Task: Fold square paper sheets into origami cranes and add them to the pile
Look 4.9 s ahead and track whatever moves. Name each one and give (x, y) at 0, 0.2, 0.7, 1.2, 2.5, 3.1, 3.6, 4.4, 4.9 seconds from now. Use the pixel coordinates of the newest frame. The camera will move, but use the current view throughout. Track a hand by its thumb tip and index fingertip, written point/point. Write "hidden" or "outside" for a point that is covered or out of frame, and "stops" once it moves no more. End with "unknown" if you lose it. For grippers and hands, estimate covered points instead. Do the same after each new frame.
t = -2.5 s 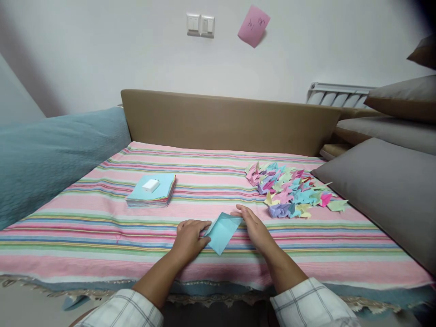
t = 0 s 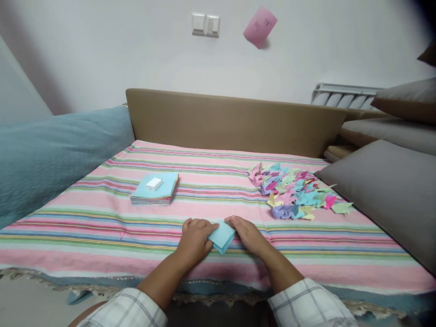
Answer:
left hand: (207, 240)/(219, 227) (208, 241)/(220, 228) (208, 241)/(223, 232) (208, 240)/(221, 236) (203, 238)/(210, 239) (210, 239)/(216, 234) (209, 244)/(224, 234) (206, 241)/(210, 244) (216, 244)/(206, 242)
right hand: (232, 217)/(224, 223) (228, 225)/(224, 227) (229, 230)/(222, 227) (226, 228)/(218, 223) (230, 251)/(219, 253) (236, 236)/(227, 236) (228, 232)/(219, 224) (237, 234)/(229, 234) (231, 235)/(229, 233)

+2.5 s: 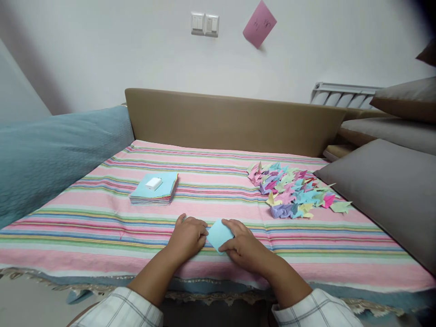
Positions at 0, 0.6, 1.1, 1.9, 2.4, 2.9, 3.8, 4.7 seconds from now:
left hand: (202, 237)/(209, 238) (209, 238)/(215, 234) (208, 243)/(223, 234) (205, 241)/(209, 243) (214, 244)/(205, 242) (214, 257)/(213, 240) (199, 232)/(205, 226) (202, 231)/(203, 229)
right hand: (229, 250)/(218, 252) (235, 235)/(226, 235) (227, 232)/(218, 223) (236, 234)/(228, 234) (230, 235)/(228, 232) (227, 237)/(223, 228) (229, 234)/(222, 230) (225, 236)/(220, 231)

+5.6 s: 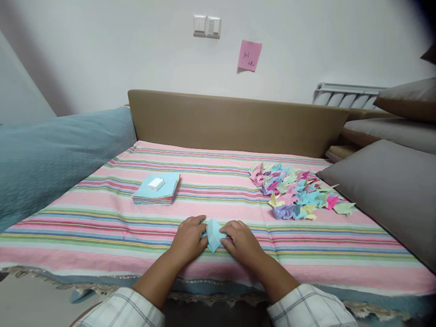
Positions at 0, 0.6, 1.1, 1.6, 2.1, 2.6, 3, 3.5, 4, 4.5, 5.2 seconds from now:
right hand: (223, 240)/(219, 232) (223, 240)/(219, 232) (223, 240)/(219, 232) (218, 237)/(216, 227) (217, 235)/(214, 222) (225, 239)/(221, 230) (223, 241)/(220, 229) stops

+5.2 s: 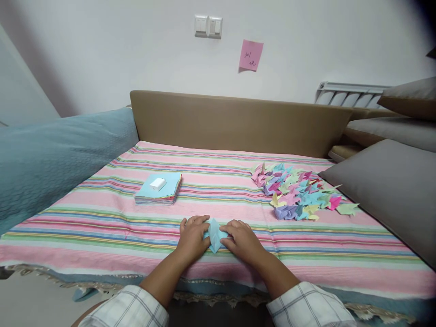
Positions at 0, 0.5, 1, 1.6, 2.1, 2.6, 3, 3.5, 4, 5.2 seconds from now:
light blue origami paper: (215, 234) (216, 235) (215, 236) (216, 235) (216, 235) (216, 233) (217, 234) (220, 235) (224, 234) (219, 233)
left hand: (210, 238)/(214, 232) (213, 237)/(217, 231) (216, 238)/(218, 228) (218, 244)/(219, 227) (220, 260)/(215, 243) (219, 250)/(221, 242) (219, 244)/(218, 237) (222, 239)/(224, 225) (225, 239)/(226, 231) (219, 240)/(217, 241)
right hand: (223, 240)/(219, 230) (222, 241)/(218, 230) (222, 240)/(219, 230) (225, 238)/(219, 230) (225, 238)/(219, 230) (225, 239)/(220, 231) (225, 238)/(222, 235) (229, 239)/(227, 224) (232, 240)/(229, 233) (227, 237)/(226, 238)

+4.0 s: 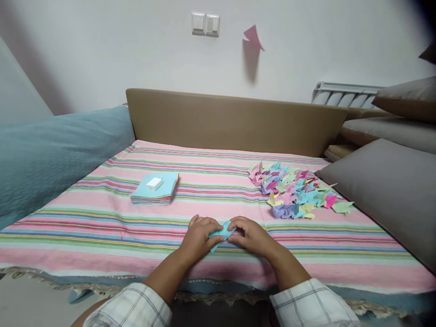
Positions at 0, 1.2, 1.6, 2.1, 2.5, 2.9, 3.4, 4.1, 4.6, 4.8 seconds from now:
light blue origami paper: (221, 233) (217, 233) (215, 233) (215, 233) (215, 233) (212, 234) (213, 233) (215, 232) stops
left hand: (223, 238)/(224, 231) (216, 240)/(214, 240) (214, 241)/(210, 241) (211, 239)/(206, 240) (209, 240)/(204, 240) (199, 239)/(195, 238) (208, 234)/(206, 220) (216, 253)/(219, 250) (214, 259)/(221, 251) (214, 258)/(221, 251)
right hand: (230, 240)/(227, 233) (224, 237)/(224, 237) (221, 239)/(222, 240) (221, 241)/(223, 240) (222, 241)/(223, 240) (221, 241)/(223, 241) (221, 241)/(223, 241) (224, 240)/(225, 237) (230, 235)/(230, 236) (230, 236)/(230, 236)

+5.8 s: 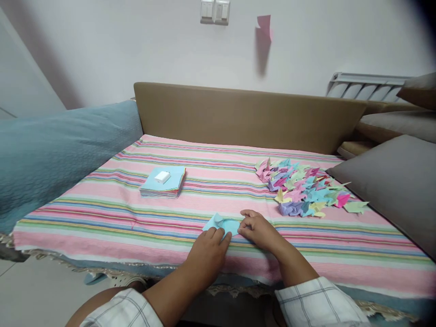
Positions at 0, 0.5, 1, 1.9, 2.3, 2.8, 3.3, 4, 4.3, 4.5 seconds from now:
left hand: (224, 249)/(232, 235) (223, 250)/(232, 235) (223, 250)/(231, 235) (224, 252)/(233, 235) (225, 250)/(234, 237) (233, 255)/(236, 229) (239, 258)/(239, 231) stops
right hand: (240, 230)/(239, 233) (246, 232)/(244, 226) (235, 230)/(245, 233) (237, 224)/(239, 229) (237, 222)/(237, 229) (238, 221)/(239, 230) (237, 221)/(239, 229) (240, 216)/(245, 230) (238, 225)/(245, 234) (239, 226)/(245, 234)

